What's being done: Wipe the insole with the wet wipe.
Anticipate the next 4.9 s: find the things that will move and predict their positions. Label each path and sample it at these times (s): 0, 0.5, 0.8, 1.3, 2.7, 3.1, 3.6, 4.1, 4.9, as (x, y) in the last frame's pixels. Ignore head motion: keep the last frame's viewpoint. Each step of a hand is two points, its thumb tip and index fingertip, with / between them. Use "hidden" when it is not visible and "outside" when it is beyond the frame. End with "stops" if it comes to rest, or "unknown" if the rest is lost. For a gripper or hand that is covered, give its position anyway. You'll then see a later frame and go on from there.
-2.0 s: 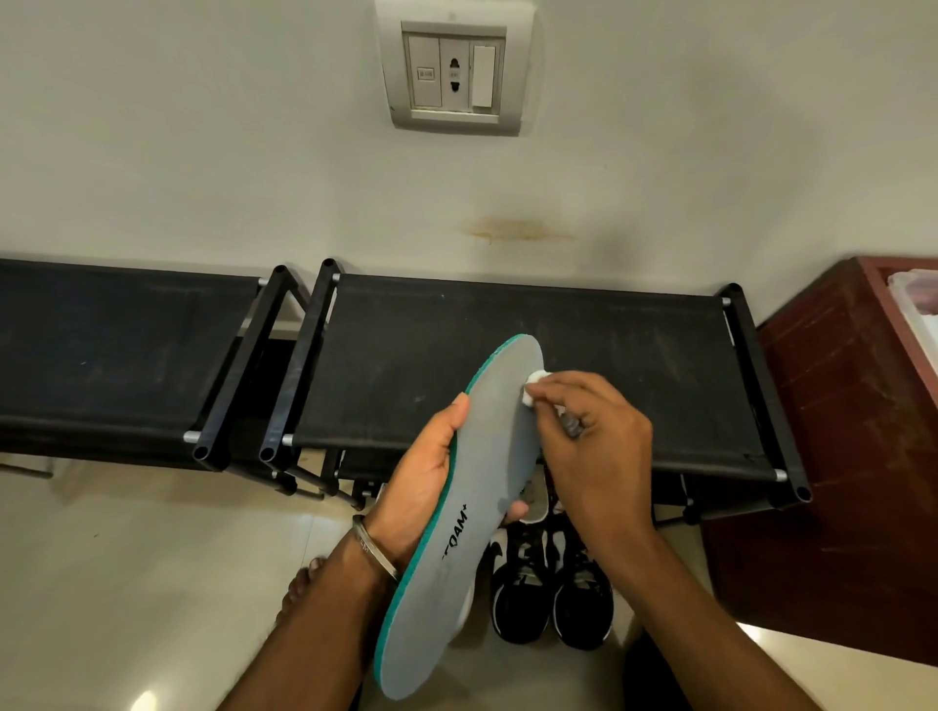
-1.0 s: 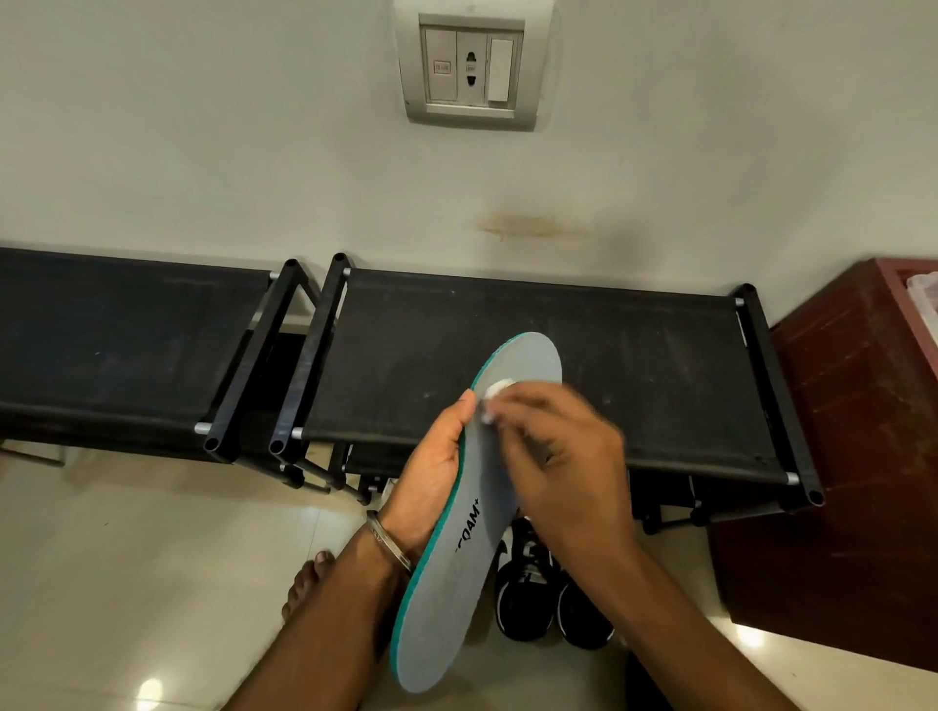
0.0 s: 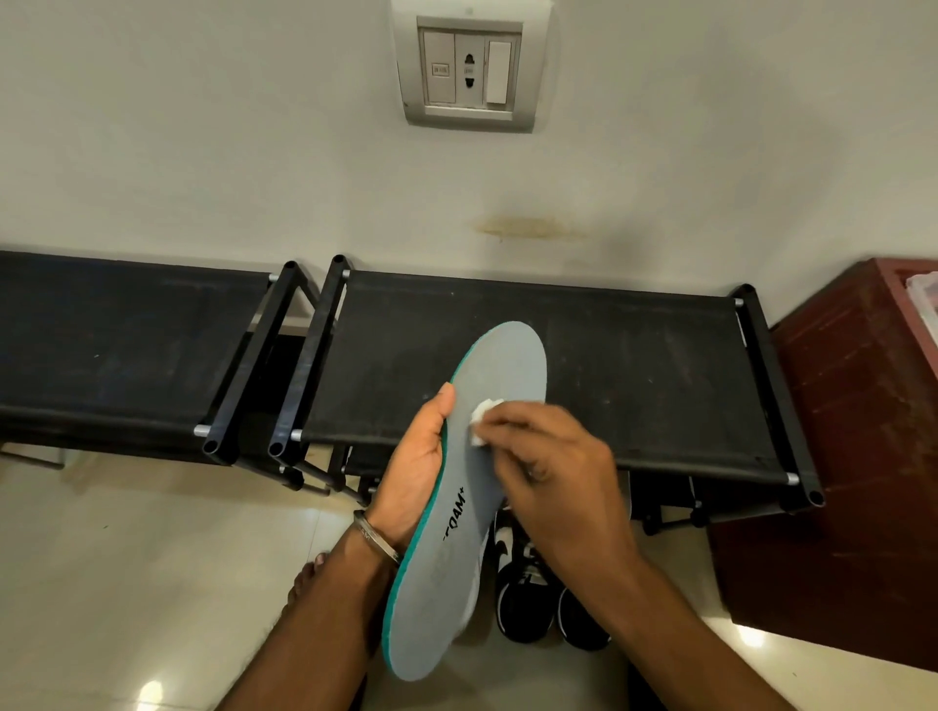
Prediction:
gray insole with teal edge: (463, 500) (458, 498) (478, 495) (485, 492) (463, 478) (462, 479) (491, 513) (488, 504) (487, 484)
white wet wipe: (484, 419) (493, 418) (505, 404) (533, 390) (504, 410) (542, 402) (534, 397) (515, 423) (496, 423)
left hand: (459, 388)/(523, 400) (454, 391)/(509, 402) (467, 396)/(528, 400) (477, 395)/(537, 414) (454, 380)/(517, 391) (445, 381)/(494, 387) (498, 437)/(484, 371) (505, 420)/(513, 425) (477, 407)/(530, 397)
right hand: (518, 435)/(501, 413) (509, 443)/(495, 423) (511, 437)/(494, 418) (533, 410)/(525, 391) (515, 433)/(500, 419) (545, 393)/(538, 378) (547, 391)/(539, 381) (535, 400)/(531, 389) (498, 432)/(489, 395)

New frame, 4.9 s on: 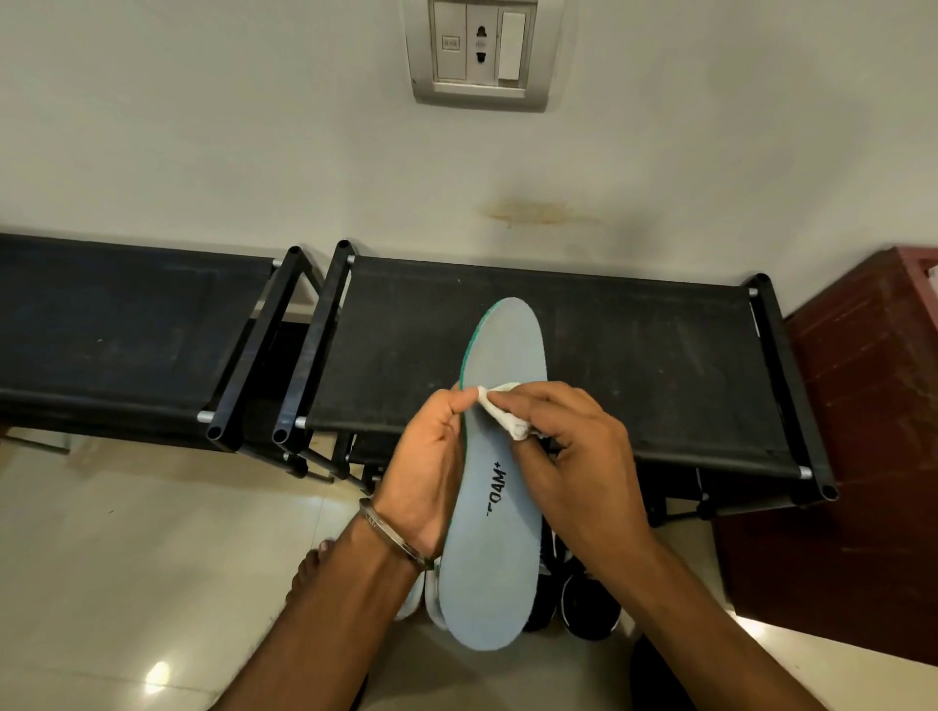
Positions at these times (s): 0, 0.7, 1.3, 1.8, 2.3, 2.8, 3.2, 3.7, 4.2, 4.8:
gray insole with teal edge: (495, 474) (474, 456) (485, 461) (470, 453) (461, 443) (463, 445) (468, 447) (479, 456) (460, 449) (480, 419)
white wet wipe: (504, 412) (521, 400) (526, 392) (479, 422) (460, 452) (475, 432) (454, 443) (485, 417) (457, 446) (486, 417)
left hand: (485, 395)/(539, 385) (458, 380)/(516, 384) (468, 386)/(523, 390) (450, 380)/(508, 383) (435, 372)/(483, 377) (433, 372)/(483, 375) (441, 377)/(507, 380) (449, 381)/(506, 386) (452, 390)/(485, 397) (462, 380)/(517, 392)
right hand: (507, 421)/(498, 383) (539, 430)/(508, 403) (524, 414)/(511, 386) (499, 434)/(482, 410) (496, 452)/(478, 425) (499, 448)/(479, 420) (480, 454)/(461, 423) (496, 437)/(478, 402) (487, 463)/(459, 426) (516, 437)/(488, 405)

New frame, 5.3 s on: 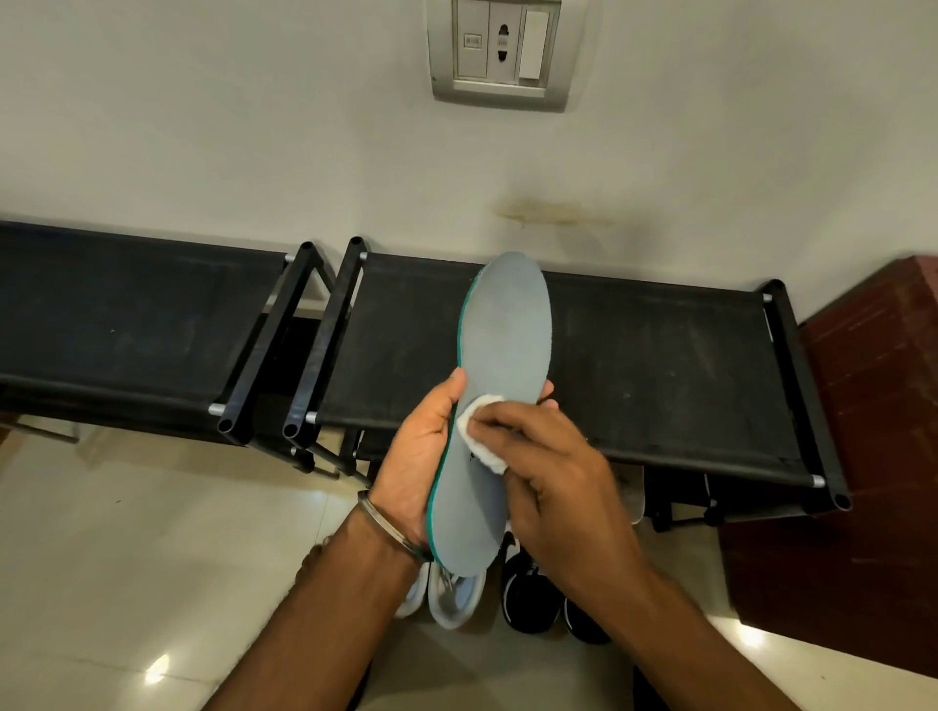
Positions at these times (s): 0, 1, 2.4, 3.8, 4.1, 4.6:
gray insole with teal edge: (491, 412) (488, 410) (480, 404) (477, 402) (489, 389) (494, 390)
white wet wipe: (478, 432) (465, 444) (458, 462) (472, 446) (495, 424) (500, 422)
left hand: (469, 372)/(533, 395) (460, 374)/(527, 388) (451, 368)/(518, 373) (441, 368)/(506, 367) (459, 376)/(524, 379) (468, 377)/(534, 386)
right hand: (512, 446)/(484, 412) (502, 442)/(482, 418) (488, 460)/(472, 434) (494, 459)/(474, 429) (512, 450)/(499, 409) (515, 438)/(502, 408)

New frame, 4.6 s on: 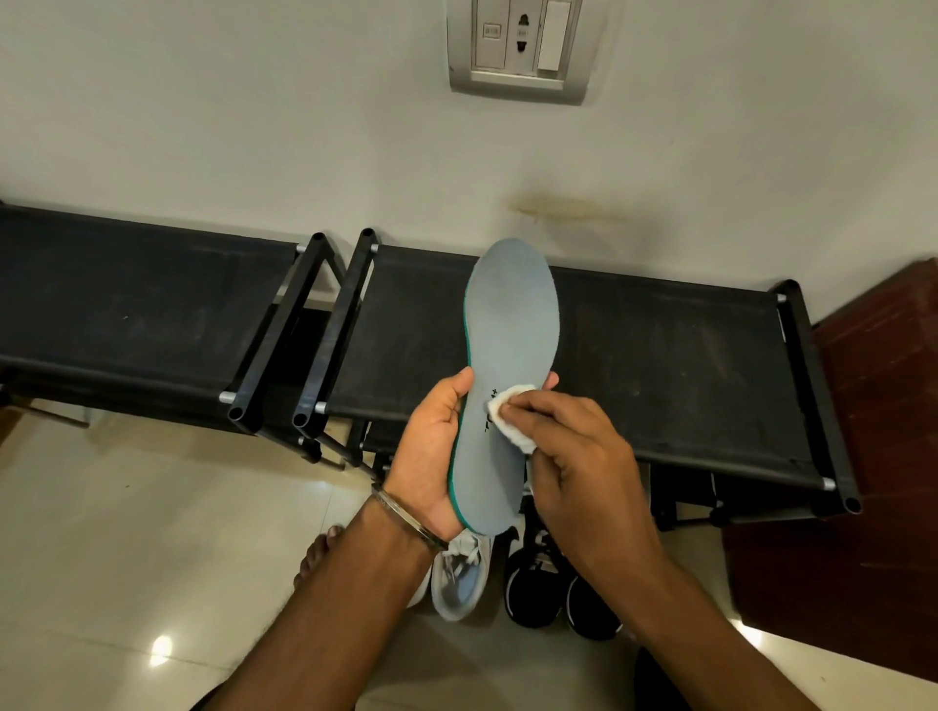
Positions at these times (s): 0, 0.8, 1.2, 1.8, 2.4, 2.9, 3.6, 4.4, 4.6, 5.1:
gray insole with teal edge: (504, 384) (485, 384) (486, 382) (479, 383) (472, 382) (459, 379) (440, 382) (421, 388) (419, 389) (436, 388)
white wet wipe: (510, 416) (461, 454) (467, 451) (459, 465) (461, 463) (450, 474) (482, 458) (470, 467) (454, 479) (459, 466)
left hand: (479, 371)/(545, 381) (460, 367)/(522, 364) (461, 367)/(520, 363) (453, 367)/(511, 361) (443, 366)/(499, 359) (434, 362)/(487, 356) (410, 367)/(461, 353) (392, 366)/(436, 349) (392, 367)/(433, 350) (405, 361)/(446, 350)
right hand: (525, 432)/(512, 402) (494, 467)/(467, 425) (504, 459)/(475, 426) (501, 468)/(468, 438) (504, 470)/(469, 437) (493, 491)/(453, 457) (499, 484)/(466, 450) (490, 488)/(457, 456) (487, 493)/(456, 460) (486, 488)/(452, 451)

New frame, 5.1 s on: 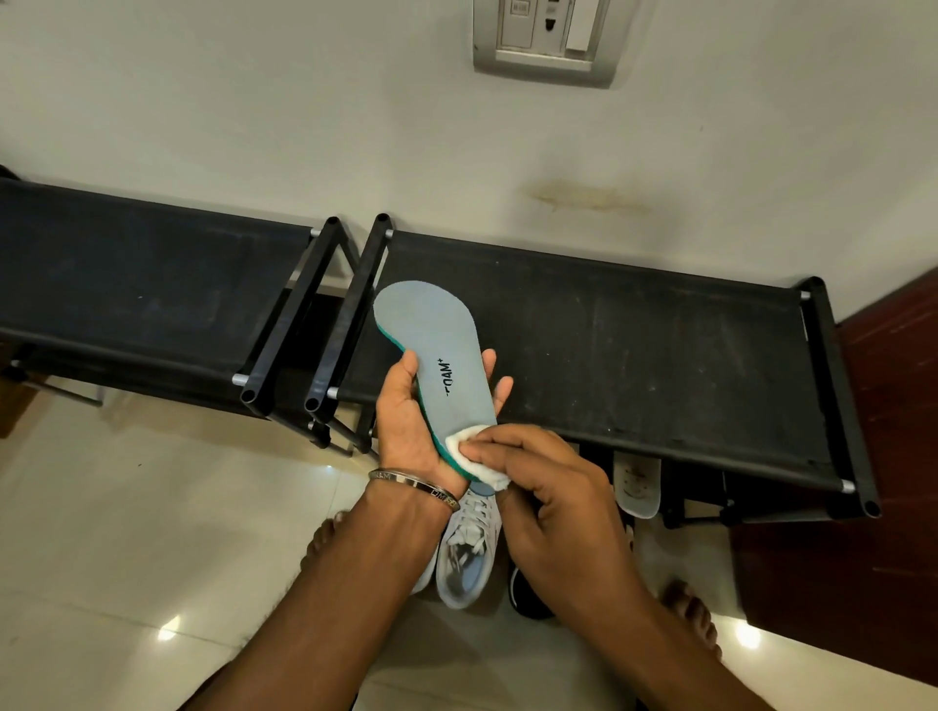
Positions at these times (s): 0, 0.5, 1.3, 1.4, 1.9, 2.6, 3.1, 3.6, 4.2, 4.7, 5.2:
gray insole with teal edge: (450, 377) (542, 353) (497, 333) (496, 333) (499, 333) (529, 347) (541, 337) (555, 346) (506, 382) (504, 382) (524, 393)
white wet wipe: (472, 456) (515, 417) (479, 445) (516, 424) (479, 443) (531, 405) (494, 422) (553, 386) (510, 414) (511, 414) (541, 399)
left hand: (420, 348)/(460, 339) (495, 377)/(545, 366) (455, 350)/(513, 342) (453, 349)/(509, 340) (461, 353)/(517, 345) (492, 365)/(537, 357) (501, 368)/(552, 368) (511, 377)/(547, 362) (472, 338)/(550, 367) (469, 350)/(541, 361) (493, 360)/(561, 371)
right hand: (498, 478)/(466, 441) (541, 440)/(512, 399) (528, 449)/(497, 420) (539, 445)/(511, 413) (525, 450)/(497, 417) (554, 426)/(527, 391) (535, 433)/(506, 402) (572, 403)/(556, 371) (535, 433)/(510, 399) (537, 430)/(514, 399) (556, 416)/(541, 386)

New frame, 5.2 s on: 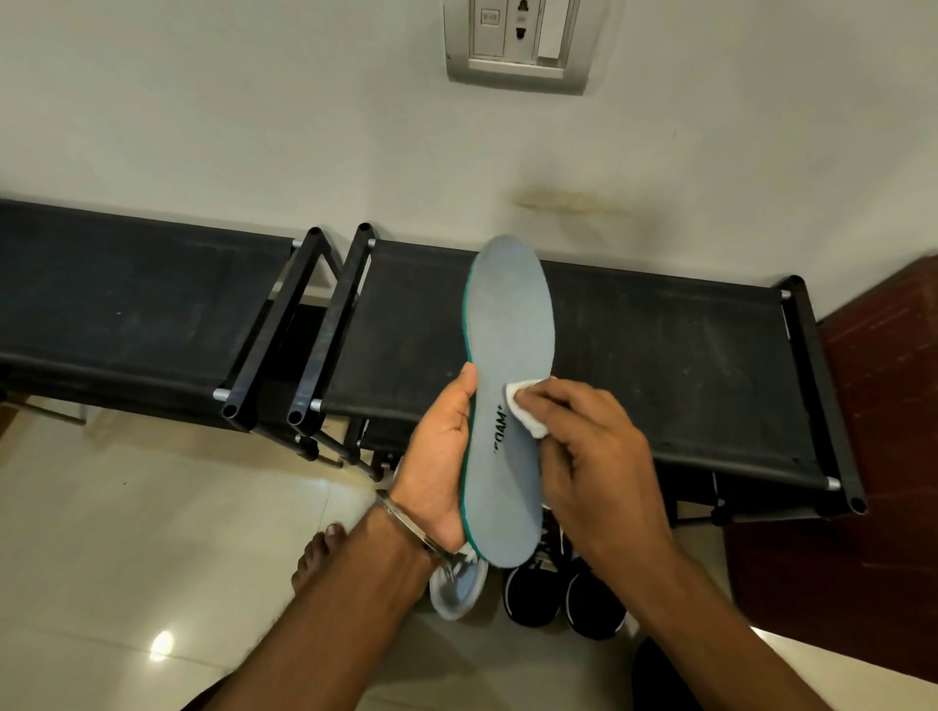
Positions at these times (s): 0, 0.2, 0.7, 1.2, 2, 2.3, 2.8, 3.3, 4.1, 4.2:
gray insole with teal edge: (507, 400) (519, 411) (500, 398) (490, 423) (512, 459) (518, 467) (522, 477) (505, 494) (513, 517) (514, 516)
white wet wipe: (525, 406) (521, 402) (476, 436) (520, 409) (549, 385) (579, 368) (533, 383) (524, 391) (562, 369) (538, 379)
left hand: (475, 368)/(544, 377) (490, 374)/(558, 389) (462, 360)/(538, 386) (458, 347)/(536, 369) (494, 373)/(555, 383) (511, 378)/(563, 392) (527, 387)/(575, 404) (497, 371)/(567, 391) (525, 385)/(575, 405) (527, 387)/(578, 407)
right hand: (540, 423)/(524, 393) (546, 425)/(523, 387) (508, 443)/(480, 416) (550, 426)/(524, 394) (561, 413)/(547, 369) (584, 400)/(567, 355) (567, 404)/(542, 363) (565, 409)/(543, 365) (580, 405)/(555, 355) (574, 405)/(546, 359)

